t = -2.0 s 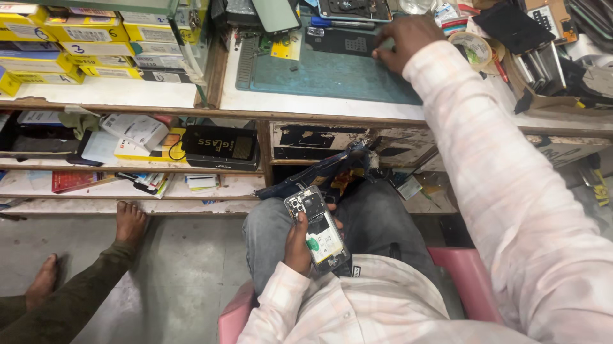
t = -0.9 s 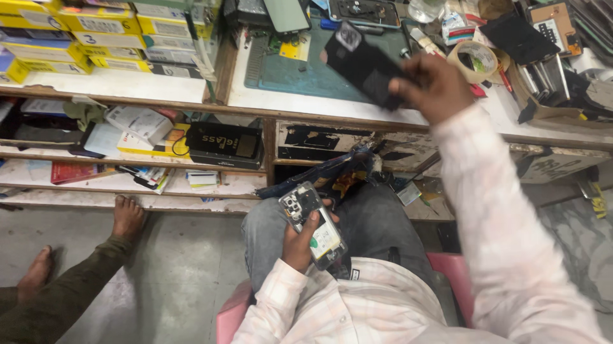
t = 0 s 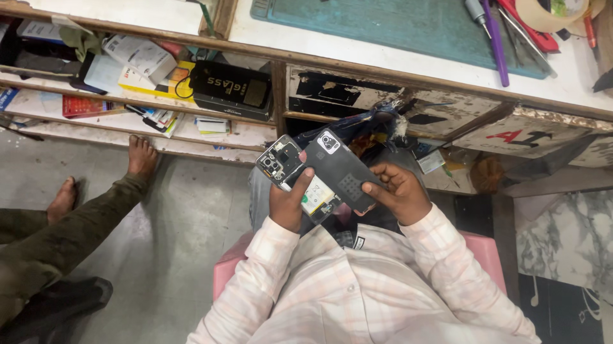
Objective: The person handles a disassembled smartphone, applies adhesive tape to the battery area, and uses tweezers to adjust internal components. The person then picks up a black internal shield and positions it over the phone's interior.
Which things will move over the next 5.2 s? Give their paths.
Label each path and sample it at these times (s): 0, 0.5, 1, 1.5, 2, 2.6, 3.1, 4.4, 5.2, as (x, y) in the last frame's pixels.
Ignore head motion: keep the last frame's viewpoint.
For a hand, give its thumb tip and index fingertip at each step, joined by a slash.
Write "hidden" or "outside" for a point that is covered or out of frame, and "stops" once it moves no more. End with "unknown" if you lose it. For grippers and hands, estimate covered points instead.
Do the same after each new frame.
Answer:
opened smartphone with exposed battery: (299, 180) (291, 180) (283, 178) (283, 175) (285, 177) (296, 179) (293, 180) (307, 196) (299, 192)
black phone back panel: (343, 171) (331, 175) (320, 169) (320, 167) (322, 167) (328, 174) (327, 175) (337, 200) (338, 198)
left hand: (309, 173)/(303, 155) (309, 173)/(301, 154) (298, 169)/(289, 153) (297, 167)/(289, 154) (300, 169)/(289, 151) (314, 172)/(309, 161) (311, 173)/(302, 157) (324, 190)/(320, 176) (310, 181)/(307, 172)
right hand: (364, 184)/(361, 176) (373, 173)/(352, 175) (367, 183)/(359, 182) (342, 202)/(340, 203) (344, 195)/(345, 176) (331, 195)/(335, 192) (365, 181)/(368, 181) (344, 161)/(336, 156) (346, 189)/(339, 183)

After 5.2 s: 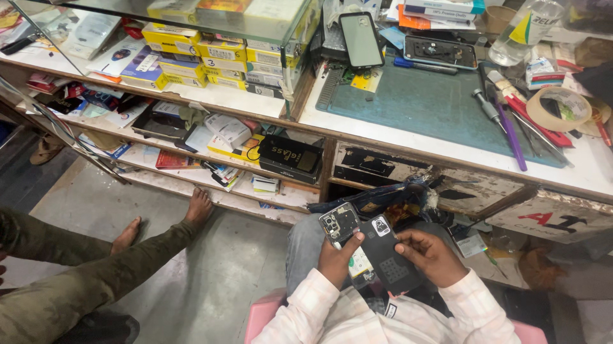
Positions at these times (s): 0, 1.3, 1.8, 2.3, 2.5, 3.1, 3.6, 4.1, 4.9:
black phone back panel: (387, 255) (392, 256) (390, 259) (390, 258) (390, 259) (393, 255) (394, 245) (394, 249) (392, 243)
left hand: (361, 236)/(358, 227) (358, 244)/(365, 227) (358, 245)/(366, 227) (357, 242)/(364, 226) (356, 246)/(365, 227) (361, 244)/(369, 224) (356, 244)/(365, 221) (359, 237)/(364, 221) (351, 222)/(361, 218)
right hand: (395, 247)/(388, 241) (398, 246)/(392, 238) (397, 248)/(392, 240) (397, 247)/(393, 239) (396, 248)/(391, 240) (398, 246)/(395, 238) (398, 236)/(396, 228) (400, 240)/(398, 232) (404, 233)/(402, 226)

